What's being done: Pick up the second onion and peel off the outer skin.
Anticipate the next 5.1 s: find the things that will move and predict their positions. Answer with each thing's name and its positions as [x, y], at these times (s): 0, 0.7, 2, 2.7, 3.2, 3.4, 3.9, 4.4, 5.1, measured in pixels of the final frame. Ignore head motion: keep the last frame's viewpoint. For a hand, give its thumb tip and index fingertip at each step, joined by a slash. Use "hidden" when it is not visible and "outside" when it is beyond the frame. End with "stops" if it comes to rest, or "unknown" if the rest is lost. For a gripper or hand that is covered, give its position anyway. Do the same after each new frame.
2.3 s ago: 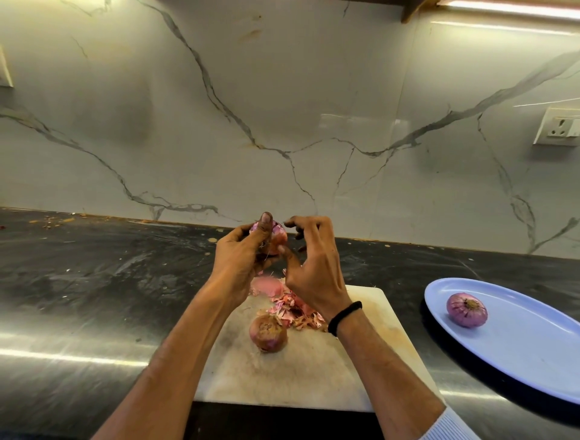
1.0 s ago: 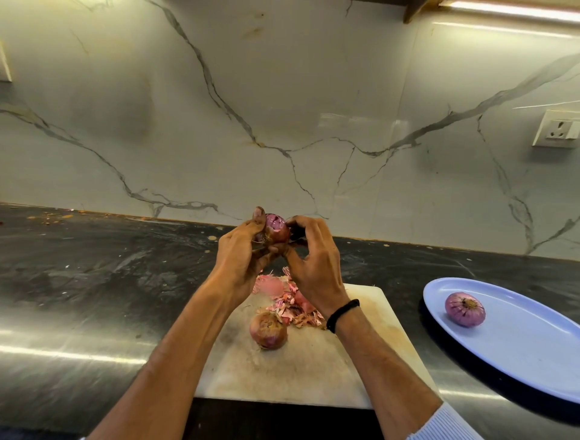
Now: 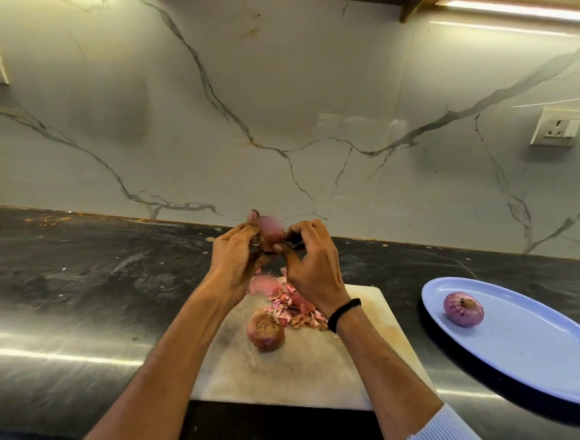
red onion: [270, 232] [274, 242] [295, 240] [300, 237] stops
left hand: [256, 214]/[268, 229] [260, 210]/[269, 236] [277, 240]/[270, 231] [283, 236]/[281, 223] [288, 232]/[285, 226] [291, 233]/[288, 223] [291, 238]/[289, 225] [299, 253]/[295, 238] [290, 236]/[289, 226]
right hand: [282, 245]/[289, 238] [266, 262]/[278, 227] [278, 254]/[302, 233] [287, 248]/[305, 229] [295, 248]/[305, 220] [290, 255]/[304, 216] stops

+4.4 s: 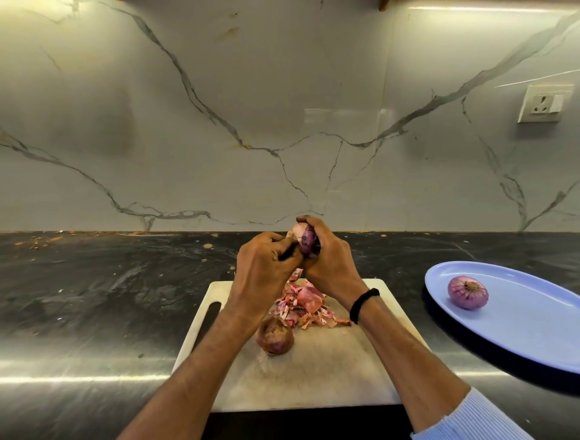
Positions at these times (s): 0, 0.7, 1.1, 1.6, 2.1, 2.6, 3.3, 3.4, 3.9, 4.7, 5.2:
red onion: [304, 238] [304, 235] [300, 240] [301, 243] [297, 239] [296, 239] [292, 241] [292, 241] [297, 238] [293, 237] [299, 242]
left hand: [300, 252]/[294, 237] [289, 236]/[287, 226] [292, 242]/[289, 232] [296, 252]/[288, 235] [294, 237]/[281, 213] [292, 242]/[289, 219] [286, 240]/[286, 221] [288, 242]/[284, 220] [286, 237]/[284, 217] [292, 239]/[285, 216] [286, 241]/[281, 226]
right hand: [293, 260]/[300, 220] [289, 259]/[301, 216] [287, 262]/[300, 219] [295, 268]/[298, 226] [286, 261]/[297, 220] [289, 263]/[294, 220] [283, 258]/[291, 222] [282, 259]/[291, 223] [285, 258]/[293, 217] [283, 261]/[294, 220] [281, 260]/[299, 220]

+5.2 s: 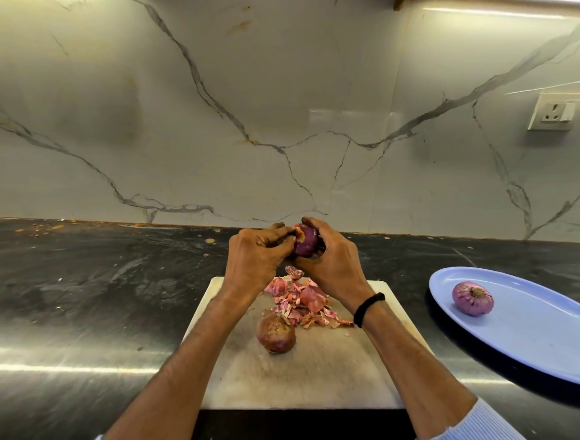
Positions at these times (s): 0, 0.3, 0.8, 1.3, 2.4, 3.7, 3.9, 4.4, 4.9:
left hand: [291, 239]/[287, 223] [290, 241]/[287, 226] [290, 239]/[289, 233] [276, 224]/[279, 221] [245, 235]/[258, 237] [287, 235]/[286, 228] [289, 235]/[287, 226] [293, 242]/[291, 237] [298, 246]/[291, 239]
right hand: [285, 258]/[305, 218] [284, 262]/[302, 224] [279, 266]/[295, 226] [280, 262]/[298, 220] [285, 260]/[299, 217] [290, 256]/[299, 223] [294, 255]/[300, 223] [291, 260]/[296, 225] [291, 261]/[296, 225]

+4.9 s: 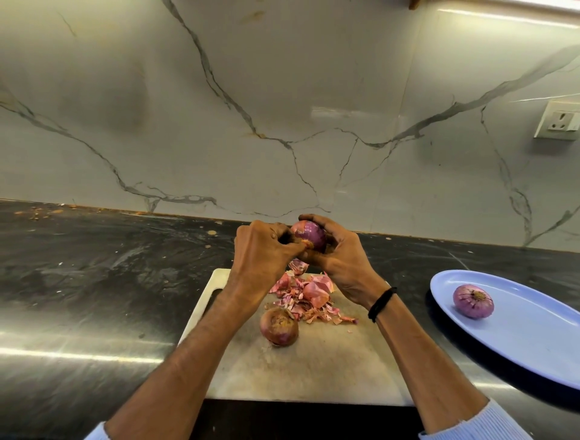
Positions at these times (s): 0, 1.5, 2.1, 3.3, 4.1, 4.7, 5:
left hand: [304, 241]/[297, 234] [281, 212]/[279, 244] [297, 227]/[294, 219] [295, 236]/[290, 225] [294, 231]/[289, 228] [299, 236]/[294, 224] [292, 229]/[290, 220]

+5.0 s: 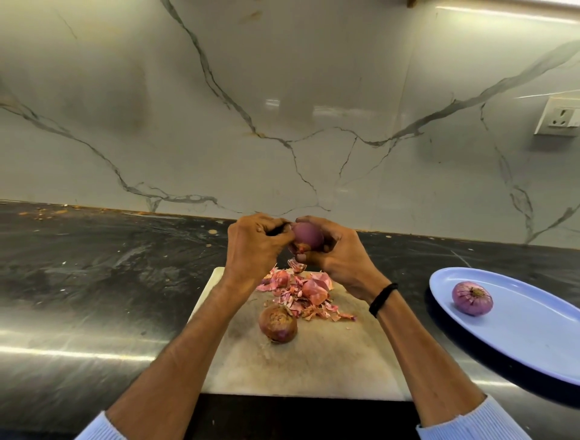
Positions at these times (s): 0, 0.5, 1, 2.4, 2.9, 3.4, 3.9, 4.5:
left hand: [291, 228]/[288, 218] [271, 220]/[272, 234] [297, 225]/[298, 214] [299, 230]/[298, 217] [298, 233]/[297, 227] [287, 226]/[289, 223] [295, 233]/[295, 225] [303, 245]/[297, 240]
right hand: [294, 260]/[299, 222] [305, 252]/[304, 214] [311, 236]/[311, 214] [307, 247]/[312, 219] [304, 250]/[309, 222] [303, 258]/[304, 225] [301, 257]/[309, 221] [299, 266]/[307, 233]

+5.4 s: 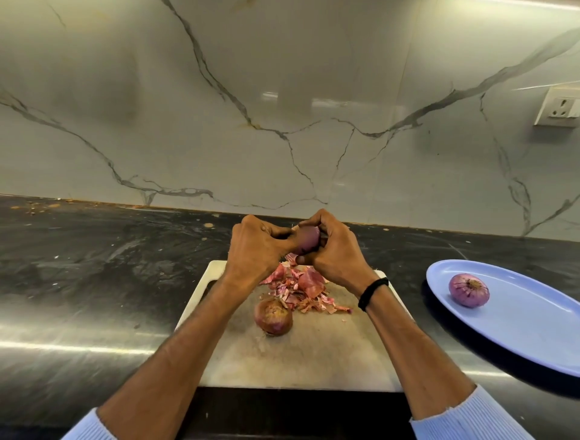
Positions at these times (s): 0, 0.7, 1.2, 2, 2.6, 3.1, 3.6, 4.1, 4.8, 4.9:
red onion: [305, 239] [299, 230] [295, 226] [288, 214] [290, 217] [291, 214] stops
left hand: [302, 237]/[293, 230] [286, 211]/[288, 232] [286, 231]/[279, 208] [289, 234]/[285, 205] [300, 233]/[286, 204] [303, 233]/[291, 202] [297, 231]/[287, 202] [301, 232]/[291, 205] [296, 229]/[283, 199] [298, 228]/[285, 197]
right hand: [294, 260]/[304, 226] [290, 254]/[302, 219] [294, 247]/[305, 212] [312, 219]/[311, 212] [314, 220]/[310, 214] [318, 217]/[315, 209] [316, 217]/[315, 209] [316, 215]/[314, 210] [314, 211]/[315, 199] [309, 211]/[311, 201]

